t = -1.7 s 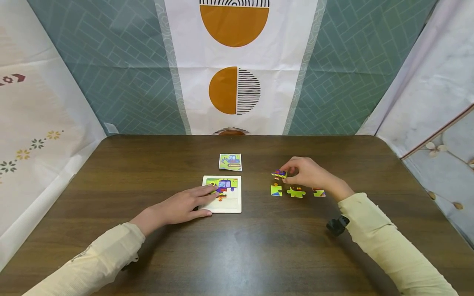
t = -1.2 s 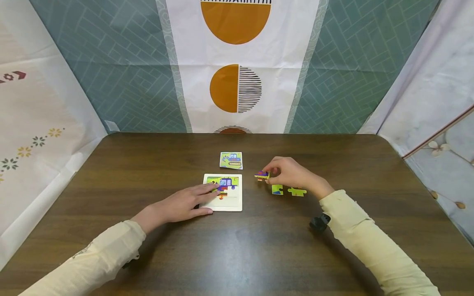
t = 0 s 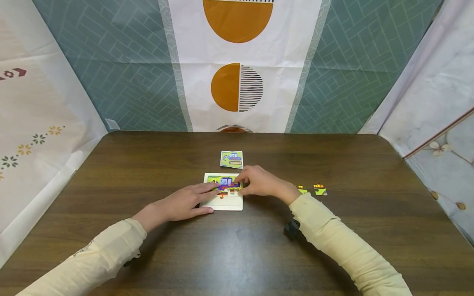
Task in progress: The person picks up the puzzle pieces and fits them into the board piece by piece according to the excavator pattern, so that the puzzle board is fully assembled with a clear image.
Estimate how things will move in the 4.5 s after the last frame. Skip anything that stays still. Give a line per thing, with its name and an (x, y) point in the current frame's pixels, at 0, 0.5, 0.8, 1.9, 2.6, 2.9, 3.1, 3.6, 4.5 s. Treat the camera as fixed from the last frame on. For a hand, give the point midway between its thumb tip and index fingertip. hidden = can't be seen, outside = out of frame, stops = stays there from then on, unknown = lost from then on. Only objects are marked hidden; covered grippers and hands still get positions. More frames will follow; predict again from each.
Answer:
left hand: (214, 202) (214, 202) (214, 202) (222, 203) (226, 206) stops

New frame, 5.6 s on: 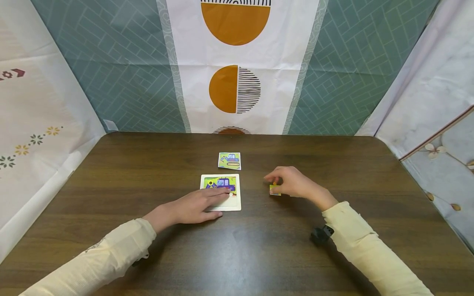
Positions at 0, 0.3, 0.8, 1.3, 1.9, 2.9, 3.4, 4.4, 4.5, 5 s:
green and blue corner puzzle piece: (275, 189) (275, 189) (274, 189) (267, 189) (260, 191) (258, 190) (253, 189) (232, 187) (230, 187) (216, 192)
left hand: (223, 205) (223, 204) (223, 204) (221, 202) (221, 202) (213, 198) (200, 200) stops
right hand: (266, 186) (271, 189) (272, 190) (265, 190) (258, 192) (255, 192) (251, 191) (230, 187) (228, 188) (215, 192)

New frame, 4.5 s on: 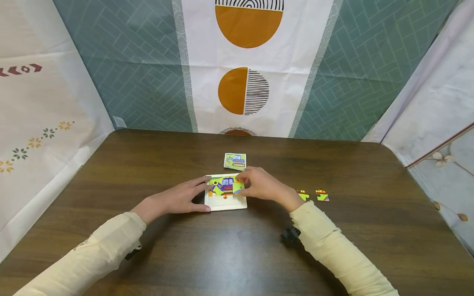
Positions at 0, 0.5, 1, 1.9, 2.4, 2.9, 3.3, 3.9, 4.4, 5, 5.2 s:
green and blue corner puzzle piece: (238, 187) (223, 192) (215, 197) stops
left hand: (210, 199) (209, 198) (209, 198) (209, 198) (206, 203) (206, 213) stops
right hand: (234, 188) (221, 192) (213, 199) stops

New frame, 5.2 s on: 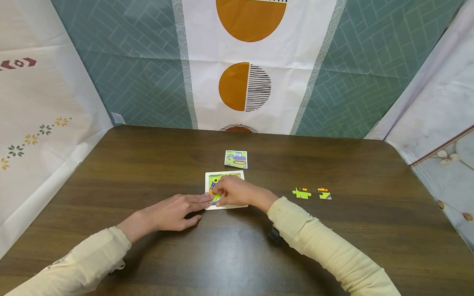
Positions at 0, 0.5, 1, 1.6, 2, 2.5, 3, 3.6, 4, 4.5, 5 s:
green edge puzzle piece with side tabs: (301, 193) (301, 193) (301, 193) (301, 193) (301, 193) (301, 193) (301, 194) (302, 194) (301, 193) (297, 191) (289, 190)
right hand: (213, 201) (213, 201) (218, 197) (244, 185) (261, 182) (284, 185) (299, 192) (301, 194) (299, 195) (295, 192) (287, 192)

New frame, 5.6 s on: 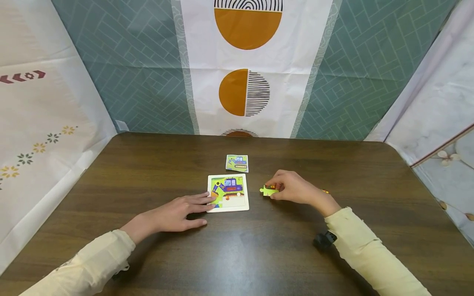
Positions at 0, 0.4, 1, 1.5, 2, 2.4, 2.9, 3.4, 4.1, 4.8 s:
green edge puzzle piece with side tabs: (269, 191) (258, 193) (245, 195) (233, 199) (228, 202) stops
right hand: (267, 193) (255, 195) (243, 197) (231, 202) (225, 205) (224, 204) (223, 205) (224, 205) (229, 203) (229, 203)

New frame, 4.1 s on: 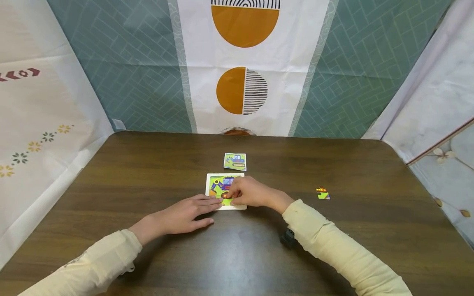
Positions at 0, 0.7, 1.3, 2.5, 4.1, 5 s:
right hand: (227, 202) (227, 202) (229, 199) (281, 187) (321, 194) (318, 192)

